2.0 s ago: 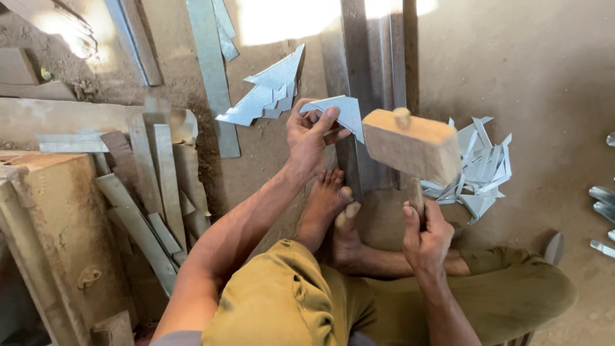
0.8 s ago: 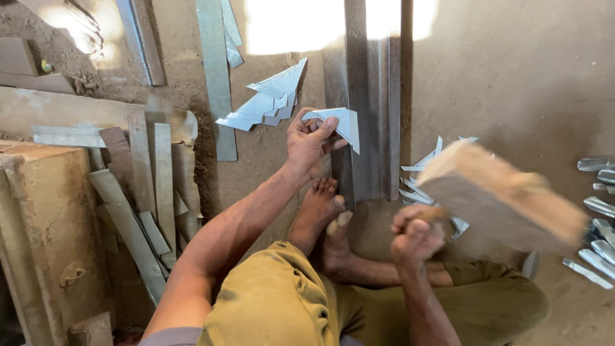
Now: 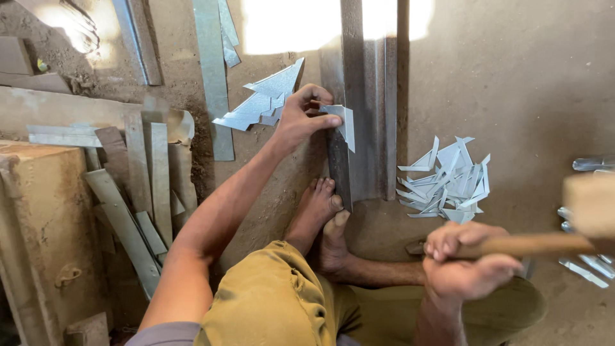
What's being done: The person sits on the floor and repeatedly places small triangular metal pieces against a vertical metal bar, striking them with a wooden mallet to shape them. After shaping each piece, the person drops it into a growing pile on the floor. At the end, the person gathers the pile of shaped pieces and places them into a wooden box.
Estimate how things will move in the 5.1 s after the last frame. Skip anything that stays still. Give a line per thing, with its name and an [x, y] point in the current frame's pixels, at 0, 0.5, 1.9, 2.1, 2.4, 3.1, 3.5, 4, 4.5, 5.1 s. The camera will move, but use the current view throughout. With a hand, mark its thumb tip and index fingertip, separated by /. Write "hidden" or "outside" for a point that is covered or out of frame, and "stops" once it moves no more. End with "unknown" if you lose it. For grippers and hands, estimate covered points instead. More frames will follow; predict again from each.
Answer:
wooden mallet: [594, 211] [497, 206] [435, 151] [471, 158] [472, 166] [409, 154] [439, 169] [386, 173] stops
triangular metal piece: [343, 122] [343, 149] [394, 148] [382, 146] [380, 149] [380, 153] [392, 154] hidden hidden hidden
triangular metal piece: [281, 82] [281, 82] [281, 82] [281, 82] [281, 82] [281, 82] [281, 82] [302, 114] [344, 178] [341, 174]
left hand: [345, 126]/[334, 109] [346, 150]/[332, 138] [380, 160]/[388, 151] [367, 165]/[372, 156] [363, 168]/[366, 163] [364, 171]/[368, 161] [372, 179]/[382, 169] [291, 122]/[290, 106] [343, 177]/[343, 163] [337, 171]/[341, 156]
right hand: [492, 258]/[448, 236] [431, 231]/[405, 223] [413, 206]/[409, 204] [425, 209]/[422, 201] [423, 210]/[425, 198] [401, 207]/[412, 195] [417, 216]/[423, 208] [377, 225]/[388, 216] [383, 231]/[387, 227] [380, 220]/[383, 219]

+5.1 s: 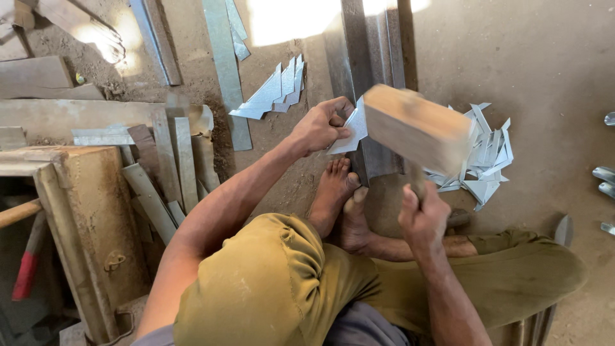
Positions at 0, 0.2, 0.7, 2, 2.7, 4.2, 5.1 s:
wooden mallet: [416, 130] [430, 105] [380, 114] [497, 138] [468, 110] [438, 108] [432, 137]
triangular metal piece: [353, 131] [352, 130] [342, 139] [350, 120] [353, 121] [391, 104] [364, 156]
left hand: [349, 133]/[353, 115] [350, 131]/[352, 117] [346, 128]/[349, 116] [343, 128]/[340, 123] [351, 124]/[338, 124] [383, 92]/[385, 87] [362, 144]/[361, 142]
right hand: [407, 188]/[412, 188] [416, 177]/[418, 188] [402, 187]/[406, 195] [426, 190]/[405, 198] [421, 175]/[403, 187] [424, 188]/[430, 175] [394, 181]/[405, 165]

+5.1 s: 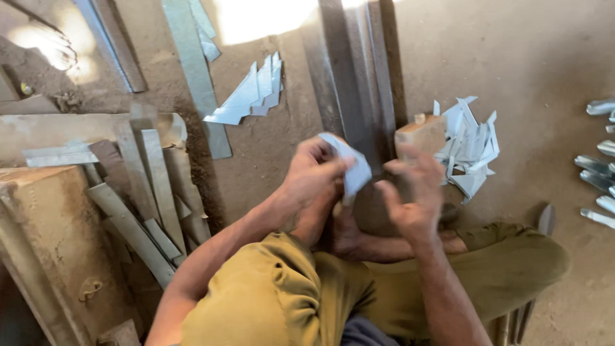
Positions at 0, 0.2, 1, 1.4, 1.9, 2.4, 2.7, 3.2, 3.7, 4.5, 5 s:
wooden mallet: [421, 139] [424, 141] [468, 164] [423, 123] [407, 106] [551, 142] [479, 96] [523, 181] [475, 99] [464, 107] [446, 101]
triangular metal piece: [352, 165] [330, 109] [334, 113] [335, 112] [334, 112] [334, 113] [335, 112] [336, 114] [334, 114] [389, 101] [381, 108]
left hand: [348, 149]/[348, 147] [318, 105]/[317, 103] [319, 110]/[319, 110] [321, 109]/[317, 111] [322, 110]/[319, 109] [322, 109]/[321, 108] [321, 108]/[318, 103] [336, 117]/[318, 100] [336, 118]/[316, 102] [365, 108]/[375, 95] [360, 138]/[367, 123]
right hand: [384, 186]/[394, 170] [413, 185]/[430, 174] [416, 215]/[412, 216] [414, 190]/[413, 201] [404, 183]/[402, 194] [457, 200]/[428, 201] [430, 176]/[414, 191] [429, 206]/[410, 208] [427, 182]/[397, 191] [429, 176]/[416, 174] [426, 179]/[420, 168]

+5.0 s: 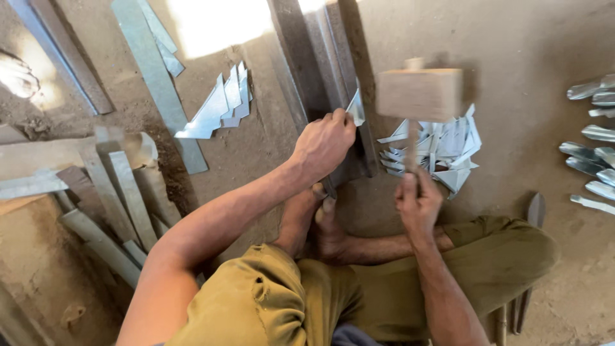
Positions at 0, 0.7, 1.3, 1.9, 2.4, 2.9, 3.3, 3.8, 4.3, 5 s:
wooden mallet: [419, 94] [389, 107] [430, 154] [376, 136] [380, 119] [450, 145] [399, 101] [358, 114] [479, 104] [365, 114]
triangular metal piece: [206, 117] [206, 117] [206, 117] [231, 111] [308, 134] [309, 132] [309, 132] [308, 132] [313, 126] [312, 125]
left hand: [337, 139]/[342, 123] [336, 136]/[342, 116] [350, 142]/[355, 121] [226, 112]/[238, 101] [306, 135]/[305, 119] [308, 133]/[308, 120] [307, 132]/[308, 119] [306, 130]/[308, 116] [308, 131]/[302, 126] [312, 128]/[298, 125]
right hand: [407, 175]/[400, 164] [401, 178]/[401, 168] [404, 213]/[403, 199] [382, 210]/[378, 200] [391, 198]/[384, 194] [402, 207]/[392, 200] [395, 182]/[394, 194] [383, 188]/[386, 195] [416, 190]/[402, 194] [373, 185]/[372, 182]

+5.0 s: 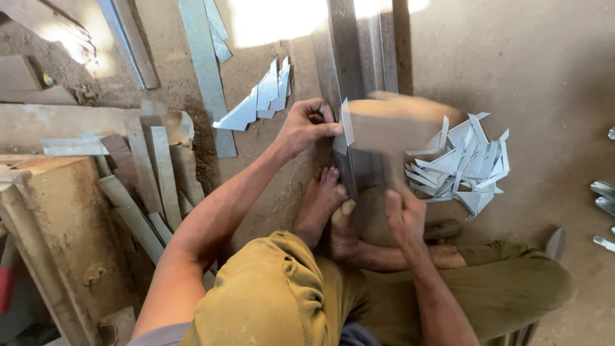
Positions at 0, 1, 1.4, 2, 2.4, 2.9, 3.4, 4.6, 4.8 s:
wooden mallet: [399, 124] [487, 113] [435, 112] [440, 124] [428, 143] [432, 142] [416, 156] [389, 117] [557, 162]
triangular metal piece: [344, 127] [385, 103] [383, 102] [390, 105] [383, 202] [334, 109] [336, 111] [331, 110] [337, 111]
left hand: [343, 130]/[330, 125] [375, 86]/[367, 73] [378, 89]/[372, 72] [374, 88]/[378, 88] [366, 211]/[370, 189] [326, 109]/[326, 106] [328, 110]/[324, 110] [329, 109]/[328, 108] [331, 108]/[330, 107]
right hand: [395, 194]/[392, 191] [443, 195]/[445, 181] [418, 197]/[418, 187] [425, 199]/[440, 187] [388, 213]/[381, 212] [432, 202]/[440, 199] [406, 208]/[411, 210] [413, 187]/[404, 205] [453, 209]/[424, 204]

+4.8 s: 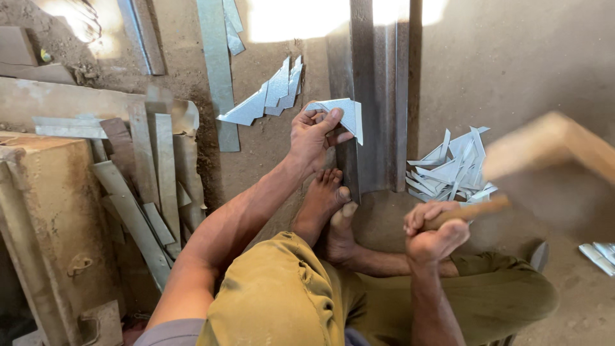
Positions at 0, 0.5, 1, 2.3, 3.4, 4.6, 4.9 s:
wooden mallet: [555, 178] [451, 129] [598, 274] [491, 123] [485, 140] [395, 156] [403, 150]
triangular metal piece: [346, 114] [347, 114] [352, 113] [353, 115] [397, 119] hidden hidden
triangular metal piece: [247, 109] [247, 109] [247, 109] [247, 109] [247, 109] [258, 99] [270, 90]
left hand: [337, 111]/[336, 110] [338, 111]/[337, 109] [351, 116]/[337, 91] [360, 124]/[351, 98] [373, 141]/[380, 127] [258, 110]/[246, 82] [255, 118]/[254, 106]
right hand: [452, 217]/[423, 212] [428, 190]/[405, 201] [562, 283]/[490, 249] [439, 192]/[416, 204] [438, 197]/[437, 184] [391, 218]/[389, 208] [396, 215]/[393, 205]

